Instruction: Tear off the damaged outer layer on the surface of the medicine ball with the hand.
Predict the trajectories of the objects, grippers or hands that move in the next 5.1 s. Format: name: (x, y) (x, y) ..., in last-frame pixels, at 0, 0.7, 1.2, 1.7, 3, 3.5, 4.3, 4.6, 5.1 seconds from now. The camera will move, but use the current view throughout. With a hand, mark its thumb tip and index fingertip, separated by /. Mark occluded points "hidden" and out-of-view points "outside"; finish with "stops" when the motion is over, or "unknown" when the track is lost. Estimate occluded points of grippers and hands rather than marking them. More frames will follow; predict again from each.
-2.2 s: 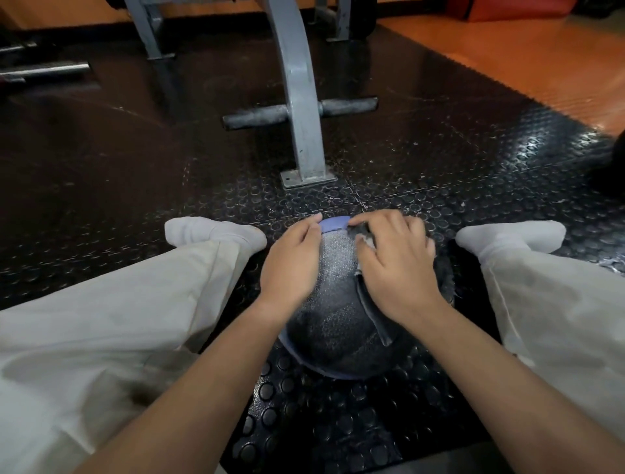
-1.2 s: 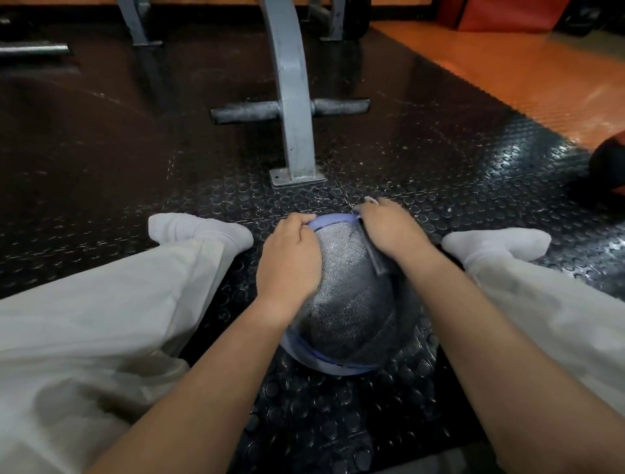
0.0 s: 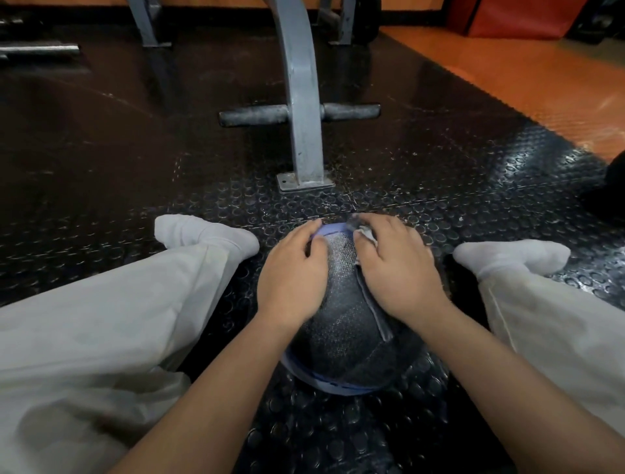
blue and black medicine ball: (350, 311) (350, 315) (339, 313) (336, 316) (357, 335) (364, 334) (348, 337) (336, 338) (332, 340)
dark grey cloth: (383, 291) (384, 286) (374, 293) (341, 296) (419, 299) (421, 292) (387, 284) (376, 307) (354, 313)
left hand: (317, 231)/(326, 214) (326, 234)/(338, 222) (321, 229)/(336, 225) (301, 233)/(314, 227) (329, 231)/(333, 246) (325, 236)/(334, 238) (306, 238)/(327, 239) (284, 242)/(306, 240) (276, 248)/(300, 242)
right hand: (358, 228)/(353, 211) (339, 226)/(337, 219) (337, 236)/(331, 215) (318, 248)/(320, 228) (375, 255)/(357, 257) (379, 262)/(362, 260) (339, 232)/(351, 256) (338, 272)/(312, 263) (328, 262)/(314, 248)

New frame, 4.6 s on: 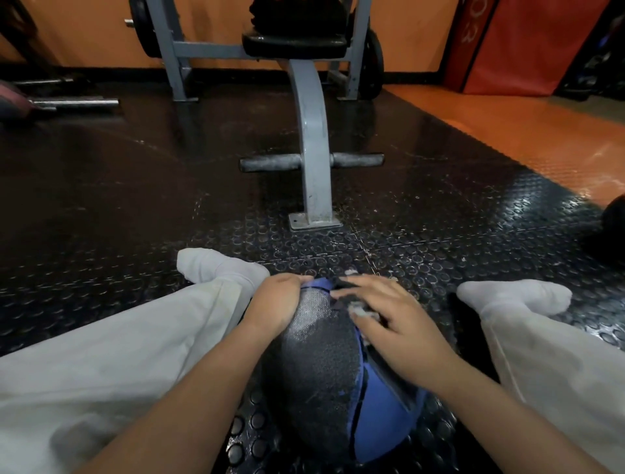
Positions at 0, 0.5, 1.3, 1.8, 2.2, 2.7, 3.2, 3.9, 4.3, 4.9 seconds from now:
blue and black medicine ball: (344, 369) (339, 371) (369, 348) (362, 339) (366, 339) (364, 341) (373, 338) (376, 336) (381, 332) (381, 333)
dark grey cloth: (381, 337) (361, 343) (393, 306) (369, 306) (393, 309) (400, 306) (411, 306) (400, 324) (415, 304) (412, 290)
left hand: (296, 276)/(316, 275) (289, 281)/(311, 277) (334, 261)/(343, 251) (319, 264)/(334, 261) (324, 264)/(335, 254) (323, 261)/(348, 259) (328, 259)/(346, 253) (342, 259)/(366, 257) stops
right hand: (346, 304)/(323, 295) (337, 295)/(324, 282) (383, 256)/(380, 258) (346, 251)/(347, 250) (363, 253)/(360, 261) (368, 254)/(376, 268) (369, 257)/(383, 268) (362, 300)/(370, 302) (380, 253)/(385, 259) (378, 262)/(386, 267)

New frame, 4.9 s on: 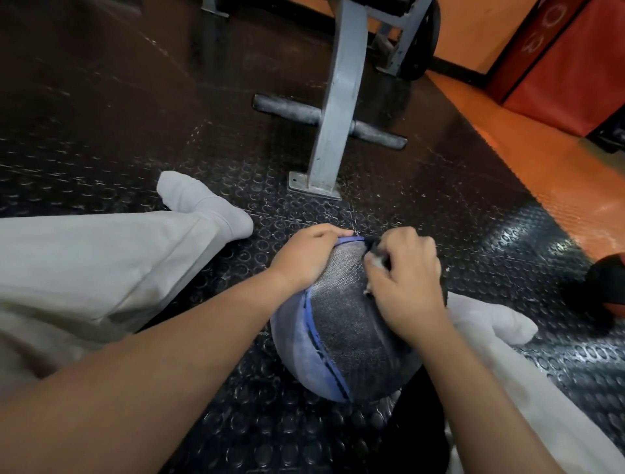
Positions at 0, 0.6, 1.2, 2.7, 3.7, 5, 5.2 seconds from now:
blue and black medicine ball: (349, 319) (357, 319) (380, 324) (378, 324) (378, 321) (377, 332) (376, 335)
dark grey cloth: (395, 285) (383, 303) (417, 310) (405, 296) (428, 291) (446, 330) (418, 325)
left hand: (335, 230)/(360, 235) (335, 240)/(356, 237) (377, 239)/(401, 244) (359, 241)/(381, 243) (354, 239)/(366, 252) (367, 242)/(382, 239) (366, 246)/(380, 240)
right hand: (370, 247)/(376, 255) (327, 310)/(325, 302) (388, 303)/(380, 294) (377, 299)/(370, 303) (405, 266)/(400, 273) (433, 260)/(447, 285) (390, 259)/(406, 276)

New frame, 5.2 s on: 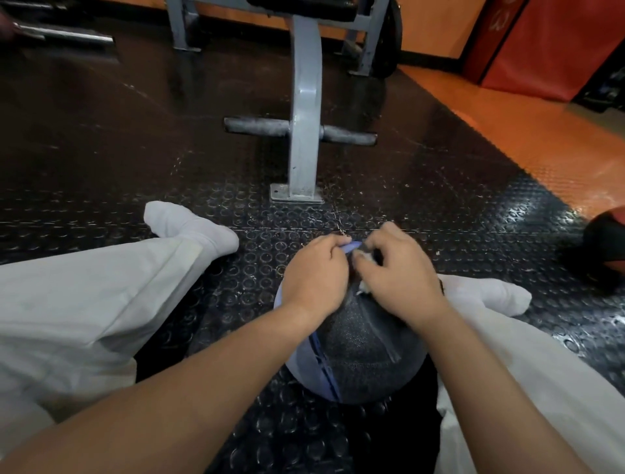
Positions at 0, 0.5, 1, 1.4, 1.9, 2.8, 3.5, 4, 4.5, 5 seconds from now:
blue and black medicine ball: (353, 322) (351, 326) (353, 324) (358, 324) (354, 321) (357, 322) (359, 329) (359, 332) (368, 327) (359, 322)
dark grey cloth: (388, 305) (387, 311) (387, 309) (402, 296) (371, 289) (382, 237) (349, 237) (372, 240) (417, 259) (388, 249)
left hand: (332, 240)/(348, 232) (324, 246)/(347, 240) (335, 244)/(352, 245) (339, 252)/(355, 239) (317, 246)/(338, 241) (319, 248)/(338, 241) (318, 254)/(335, 259) (335, 256)/(353, 253) (340, 249)/(361, 240) (315, 247)/(338, 240)
right hand: (355, 248)/(368, 261) (352, 252)/(363, 265) (359, 242)/(358, 245) (380, 220)/(384, 235) (356, 255)/(348, 243) (346, 239)/(365, 236) (329, 249)/(338, 252) (357, 245)/(363, 245) (400, 249)/(409, 245) (372, 247)/(372, 247)

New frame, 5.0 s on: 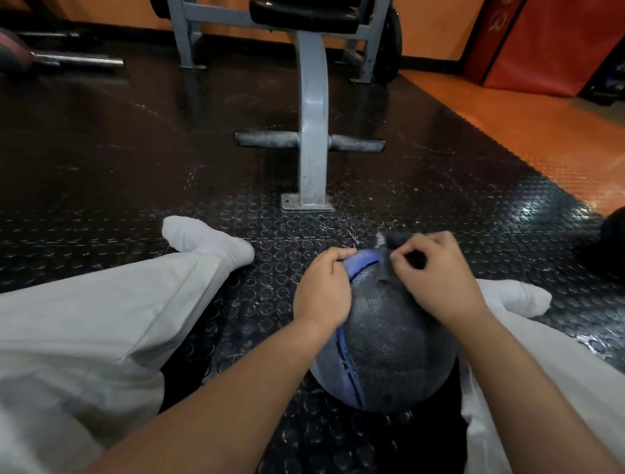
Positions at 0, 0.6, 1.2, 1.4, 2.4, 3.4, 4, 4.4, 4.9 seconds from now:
blue and black medicine ball: (381, 329) (379, 324) (373, 322) (377, 318) (389, 321) (385, 322) (387, 319) (374, 318) (370, 314)
dark grey cloth: (406, 256) (386, 257) (369, 262) (375, 279) (416, 283) (401, 281) (409, 267) (368, 278) (370, 243)
left hand: (334, 256)/(355, 248) (360, 251)/(351, 257) (349, 248)/(357, 243) (351, 259)/(370, 252) (373, 247)/(380, 244) (350, 251)/(357, 258) (379, 247)/(376, 237) (358, 243)/(371, 244) (342, 241)/(356, 249)
right hand: (391, 254)/(390, 254) (369, 260)/(376, 258) (349, 257)/(358, 255) (359, 293)/(364, 281) (398, 309)/(391, 271) (381, 312)/(373, 264) (393, 233)/(395, 226) (349, 297)/(341, 271) (359, 250)/(354, 233)

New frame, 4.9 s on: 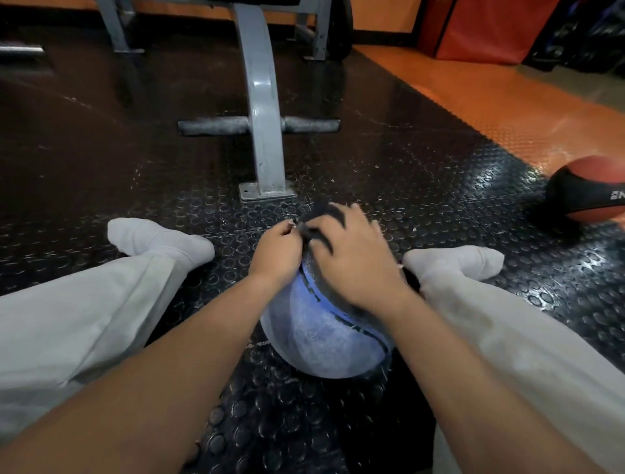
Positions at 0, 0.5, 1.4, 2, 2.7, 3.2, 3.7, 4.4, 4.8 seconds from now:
blue and black medicine ball: (332, 299) (334, 297) (339, 282) (355, 300) (319, 306) (310, 306) (298, 320) (307, 301) (310, 297)
dark grey cloth: (324, 227) (411, 280) (403, 234) (351, 215) (410, 314) (392, 324) (303, 234) (324, 240) (317, 226)
left hand: (298, 227)/(313, 234) (298, 217)/(316, 220) (300, 213)/(313, 216) (334, 228)/(348, 219) (247, 296)/(274, 292) (232, 279)/(266, 284) (250, 262)/(257, 250) (292, 225)/(305, 225) (282, 224)/(295, 218)
right hand: (314, 236)/(308, 219) (402, 273)/(399, 263) (394, 246)/(400, 223) (345, 212)/(340, 209) (385, 277)/(379, 307) (369, 274)/(364, 297) (300, 243)/(287, 237) (314, 267)/(314, 229) (307, 225)/(316, 200)

